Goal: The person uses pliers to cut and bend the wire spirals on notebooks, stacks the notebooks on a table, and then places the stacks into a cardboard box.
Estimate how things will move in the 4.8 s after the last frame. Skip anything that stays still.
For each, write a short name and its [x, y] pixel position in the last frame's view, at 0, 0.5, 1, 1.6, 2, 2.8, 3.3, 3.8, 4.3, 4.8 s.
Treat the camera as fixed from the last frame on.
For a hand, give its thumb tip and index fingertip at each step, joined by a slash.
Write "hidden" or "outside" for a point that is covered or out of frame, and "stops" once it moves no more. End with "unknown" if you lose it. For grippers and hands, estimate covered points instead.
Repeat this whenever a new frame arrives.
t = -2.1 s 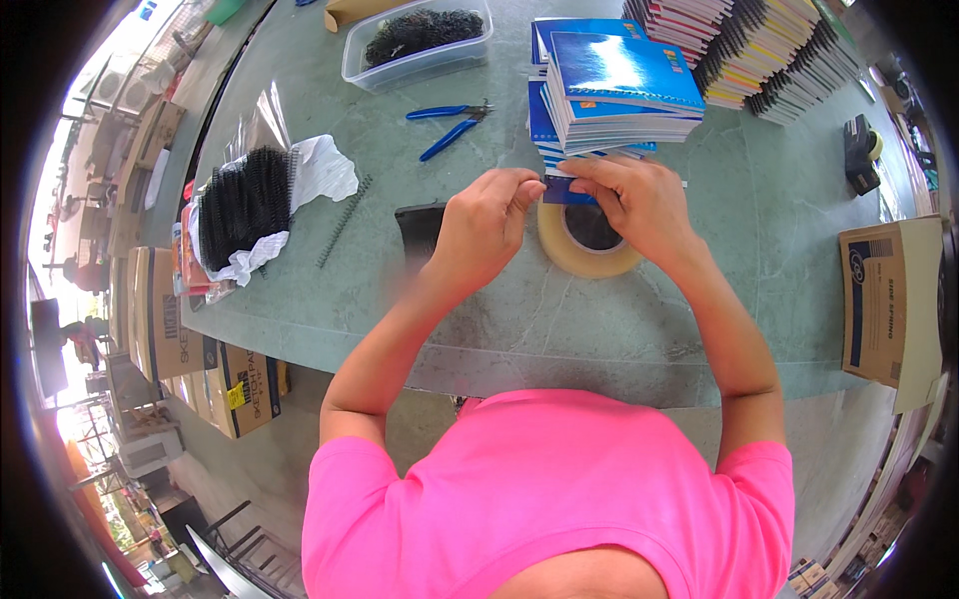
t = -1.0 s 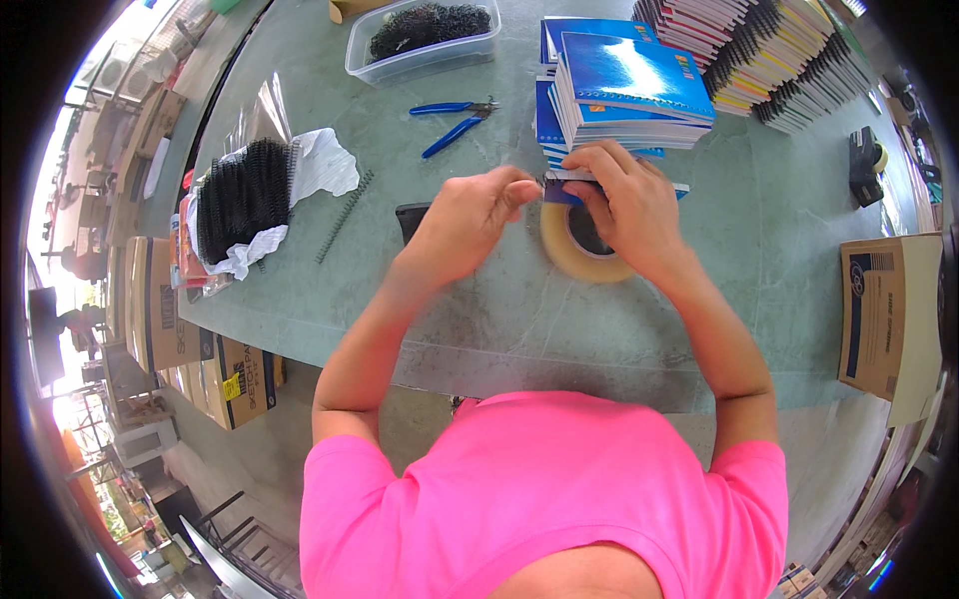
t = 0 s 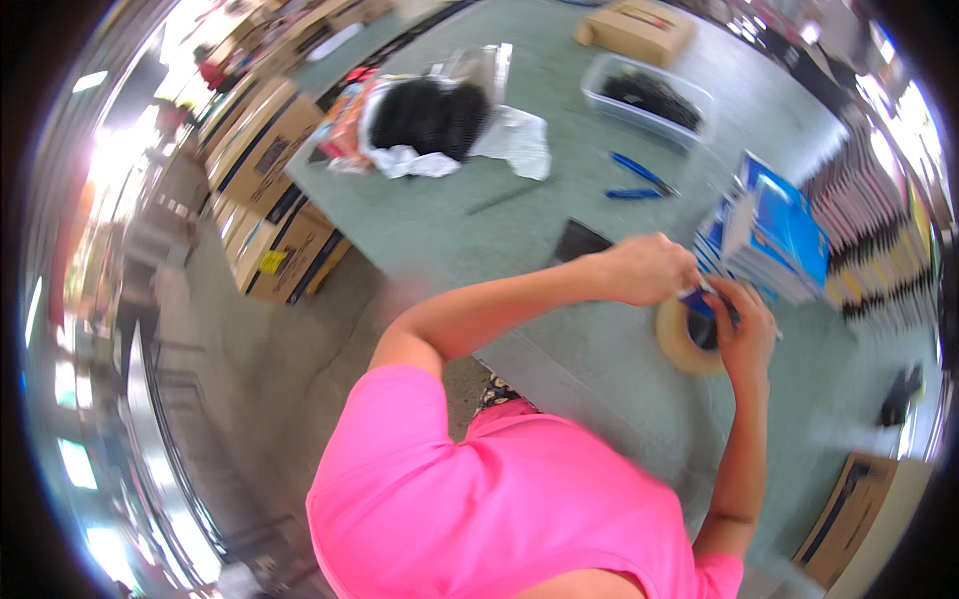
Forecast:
blue notebook: [704, 302] [698, 304] [711, 286] [712, 285] [711, 286] [719, 289] [729, 300] [740, 311] [749, 323] [756, 337]
black spiral coil: hidden hidden hidden [664, 247] [667, 244] [672, 236] [669, 248] [704, 272] [734, 294] [683, 240]
blue-handled pliers: [641, 181] [641, 181] [641, 181] [632, 159] [677, 258] [657, 168] [627, 199] stops
black curved rubber pad: [581, 246] [581, 246] [581, 246] [581, 246] [581, 246] [581, 246] [600, 271] [718, 305] [718, 324] [751, 344]
left hand: [686, 285]/[675, 283] [687, 289]/[679, 272] [695, 270]/[699, 246] [617, 167]/[627, 147] [654, 266]/[657, 239] [654, 190]/[630, 162] [576, 255]/[591, 235] [690, 275]/[716, 255] [702, 298]/[723, 281] [740, 291]/[763, 280]
right hand: [709, 298]/[711, 283] [707, 297]/[708, 282] [702, 283]/[707, 277] [700, 282]/[711, 263] [700, 279]/[710, 270] [705, 294]/[717, 279] [727, 307]/[731, 295] [731, 312]/[734, 296] [719, 322]/[727, 306] [722, 329]/[727, 307]

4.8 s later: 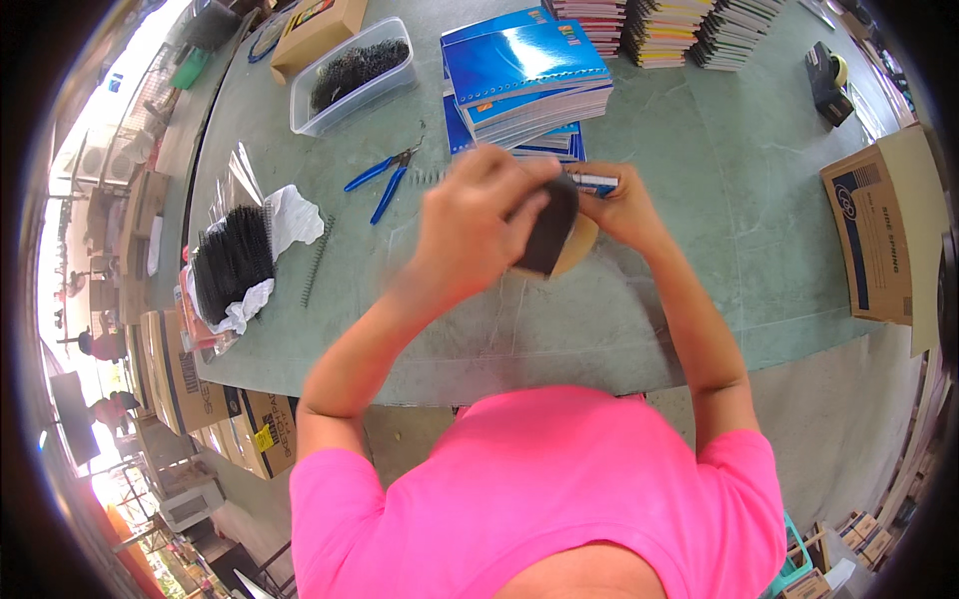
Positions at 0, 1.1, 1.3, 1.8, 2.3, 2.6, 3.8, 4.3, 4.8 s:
blue notebook: [590, 183] [487, 179] [490, 186] [630, 192] [729, 161] [712, 142] [724, 163] stops
blue notebook: [524, 58] [524, 58] [524, 58] [524, 58] [524, 58] [524, 58] [507, 188] [502, 189] [500, 181]
black spiral coil: [429, 177] [475, 167] [487, 174] [627, 180] [708, 157] [689, 117] [699, 157] stops
black spiral coil: [316, 261] [316, 261] [316, 261] [316, 261] [316, 261] [316, 261] [431, 209] [467, 271] [471, 268]
black curved rubber pad: [547, 225] [405, 256] stops
left hand: [515, 168]/[522, 136] [576, 197]/[583, 175] [594, 207]/[604, 189] [625, 457]/[679, 435] outside [273, 574]/[306, 589] [421, 209]/[440, 208] [442, 236]/[432, 220] [400, 279]/[396, 252]
right hand: [562, 199]/[548, 175] [572, 204]/[566, 203] [581, 203]/[573, 200] [662, 214]/[659, 197] [726, 205]/[726, 171] [686, 130]/[685, 101] [516, 187]/[506, 169] [504, 187]/[499, 174] [502, 181]/[499, 173]

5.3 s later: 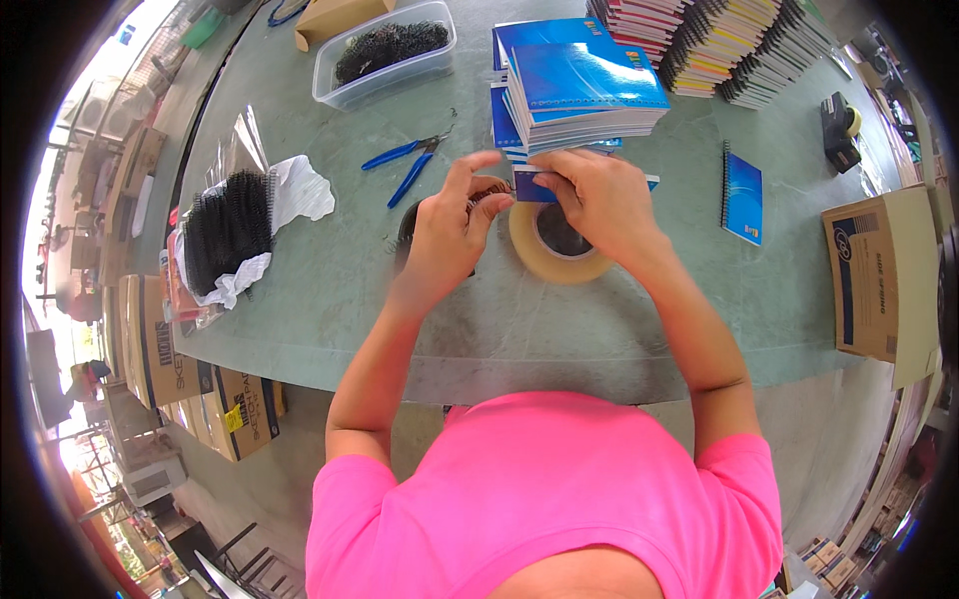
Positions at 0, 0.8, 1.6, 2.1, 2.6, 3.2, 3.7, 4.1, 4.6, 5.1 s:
blue notebook: [542, 183] [538, 195] [543, 191] [547, 188] [560, 206] [566, 186] [552, 188] [571, 193] [575, 185] [577, 174]
black spiral coil: [499, 189] [506, 191] [498, 182] [508, 176] [506, 186] [477, 187] [494, 181] [449, 190] hidden hidden
black curved rubber pad: [411, 232] [411, 232] [411, 232] [411, 232] [411, 232] [411, 232] [411, 232] [439, 243] [515, 243] [496, 188]
left hand: [506, 188]/[500, 165] [502, 196]/[495, 175] [489, 197]/[490, 175] [500, 188]/[491, 183] [493, 193]/[483, 188] [486, 183]/[474, 175] [478, 185]/[468, 174] [437, 251]/[424, 223] [488, 216]/[493, 178] [482, 189]/[490, 157]
right hand: [540, 181]/[537, 165] [545, 201]/[531, 185] [528, 185]/[533, 168] [553, 178]/[554, 156] [708, 197]/[722, 165] [582, 187]/[576, 168] [541, 192]/[547, 170] [586, 199]/[584, 178] [595, 190]/[592, 169] [587, 190]/[583, 160]

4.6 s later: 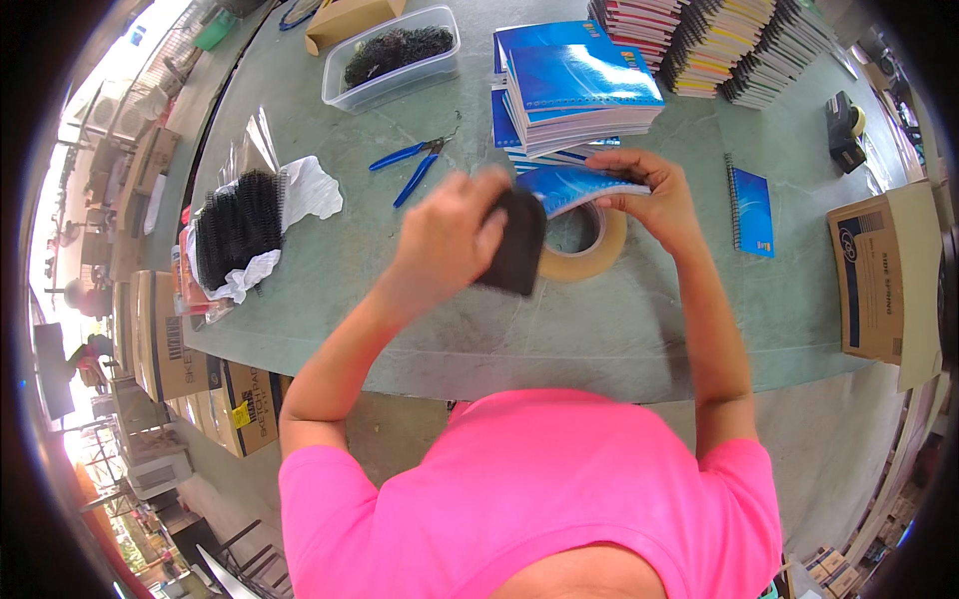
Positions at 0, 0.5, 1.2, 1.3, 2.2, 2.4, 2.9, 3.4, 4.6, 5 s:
blue notebook: [577, 186] [579, 174] [594, 192] [597, 192] [603, 179] [609, 183] [574, 165] [593, 172] [578, 185] [587, 182]
black spiral coil: hidden hidden [586, 175] [592, 177] [598, 172] [580, 167] [532, 154] [593, 169] [558, 174] [584, 168]
black curved rubber pad: [512, 240] [492, 186] [541, 177] [548, 190] [565, 171] [585, 197] [527, 280] [515, 271] stops
left hand: [489, 215]/[493, 178] [482, 188]/[489, 157] [522, 161]/[535, 133] [530, 157]/[541, 130] [531, 152]/[543, 116] [562, 173]/[578, 145] [526, 248]/[530, 223] [580, 180]/[588, 153] [551, 133]/[584, 82] [562, 191]/[564, 162]
right hand: [594, 190]/[591, 169] [587, 190]/[583, 161] [584, 197]/[576, 168] [582, 198]/[577, 169] [578, 194]/[566, 170] [578, 198]/[562, 173] [599, 180]/[591, 160] [614, 184]/[616, 165] [608, 187]/[600, 175] [590, 180]/[587, 167]

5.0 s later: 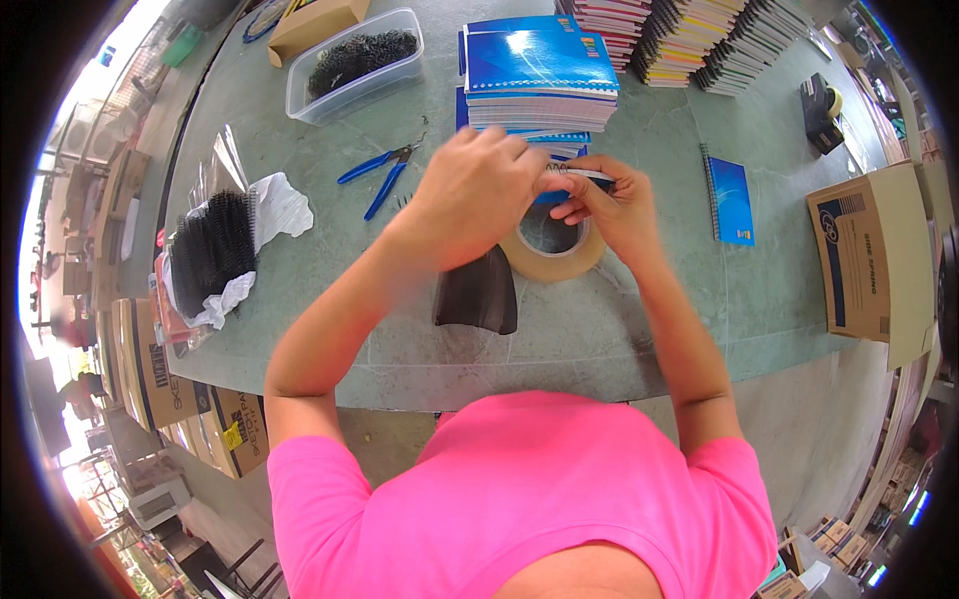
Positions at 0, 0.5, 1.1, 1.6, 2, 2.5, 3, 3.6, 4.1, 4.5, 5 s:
blue notebook: [557, 183] [557, 181] [556, 181] [558, 183] [566, 190] [484, 171] [487, 170] [684, 178] [724, 202] [734, 201] [734, 201]
blue notebook: [539, 61] [539, 61] [539, 61] [539, 61] [539, 61] [539, 61] [539, 61] [539, 61] [539, 61] [539, 61] [494, 142]
black spiral coil: [554, 168] [546, 168] [549, 169] [558, 164] [466, 149] [480, 157] [490, 154] hidden hidden hidden hidden
black curved rubber pad: [477, 291] [477, 291] [477, 291] [477, 291] [477, 291] [477, 291] [477, 291] [477, 291] [469, 288] [434, 219] [431, 215]
left hand: [532, 194]/[533, 164] [548, 167]/[540, 146] [559, 172]/[548, 150] [565, 172]/[552, 151] [575, 173]/[568, 158] [596, 193]/[597, 171] [589, 193]/[601, 180] [641, 285]/[668, 240] [448, 274]/[445, 236] [418, 200]/[404, 185] [496, 181]/[479, 141]
right hand: [561, 180]/[557, 166] [563, 176]/[557, 162] [565, 180]/[556, 160] [583, 177]/[570, 159] [583, 188]/[574, 178] [590, 192]/[575, 188] [588, 196]/[576, 188] [709, 183]/[705, 167] [739, 216]/[749, 205] [615, 96]/[601, 67] [560, 168]/[521, 142]

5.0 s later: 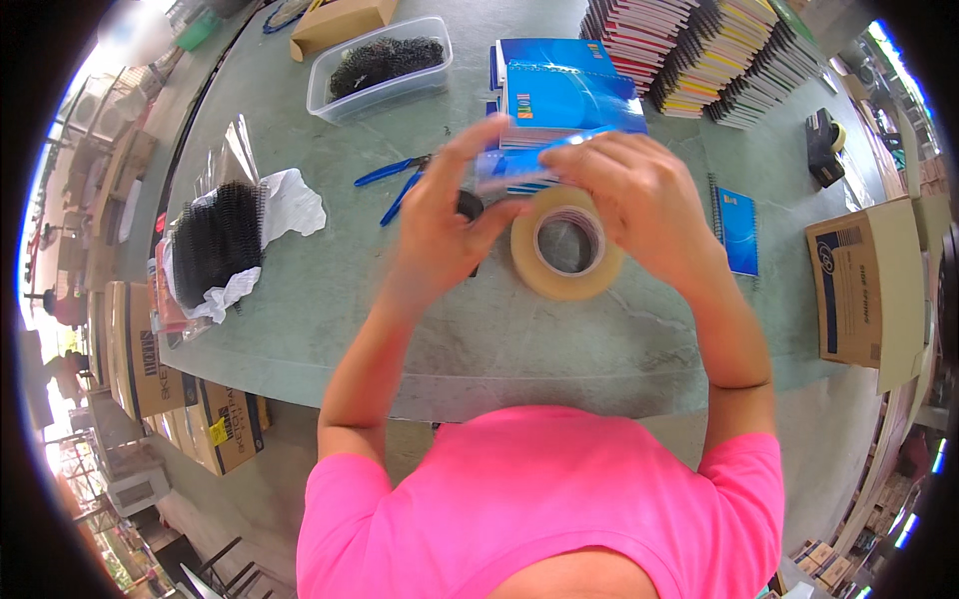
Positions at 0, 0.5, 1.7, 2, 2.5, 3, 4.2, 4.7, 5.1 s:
blue notebook: [536, 162] [584, 202] [547, 217] [545, 216] [532, 198] [532, 198] [530, 202] stops
black spiral coil: hidden hidden hidden [271, 159] [431, 194] [494, 283] [473, 217] [496, 178] [459, 172]
left hand: [524, 198]/[512, 158] [574, 230]/[567, 198] [261, 207]/[251, 217] [274, 198]/[263, 200] [429, 194]/[441, 178] [473, 277]/[482, 252] [494, 190]/[493, 214] [492, 201]/[478, 187] [459, 227]/[443, 204]
right hand: [587, 191]/[554, 163] [594, 219]/[599, 201] [565, 218]/[570, 206] [558, 213]/[557, 198] [547, 199]/[539, 183] [538, 195]/[535, 181] [541, 199]/[528, 183] [516, 190]/[520, 173] [518, 190]/[519, 171]

